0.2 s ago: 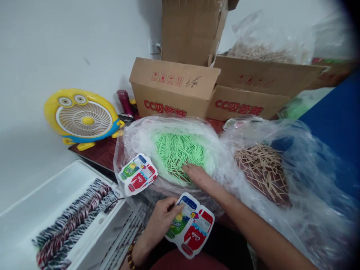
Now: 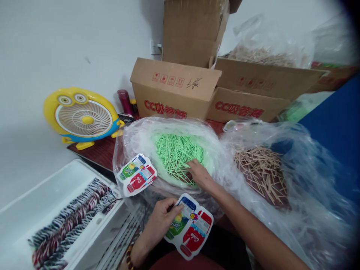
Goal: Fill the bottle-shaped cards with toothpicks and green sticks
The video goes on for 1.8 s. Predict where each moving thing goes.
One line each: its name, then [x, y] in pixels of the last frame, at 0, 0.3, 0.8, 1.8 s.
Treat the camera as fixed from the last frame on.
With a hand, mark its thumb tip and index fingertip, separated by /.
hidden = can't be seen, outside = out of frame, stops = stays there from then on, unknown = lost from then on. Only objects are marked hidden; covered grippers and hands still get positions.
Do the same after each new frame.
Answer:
bottle-shaped printed card pouch: [189, 226] [189, 222] [199, 225] [199, 218]
small bunch of green sticks: hidden [191, 171] [207, 176] [199, 181]
left hand: [182, 205]/[180, 215] [183, 204]/[181, 212] [187, 198]/[184, 211] [190, 189]/[188, 195]
right hand: [187, 169]/[186, 170] [188, 170]/[187, 172] [210, 169]/[205, 169] [202, 183]/[193, 169]

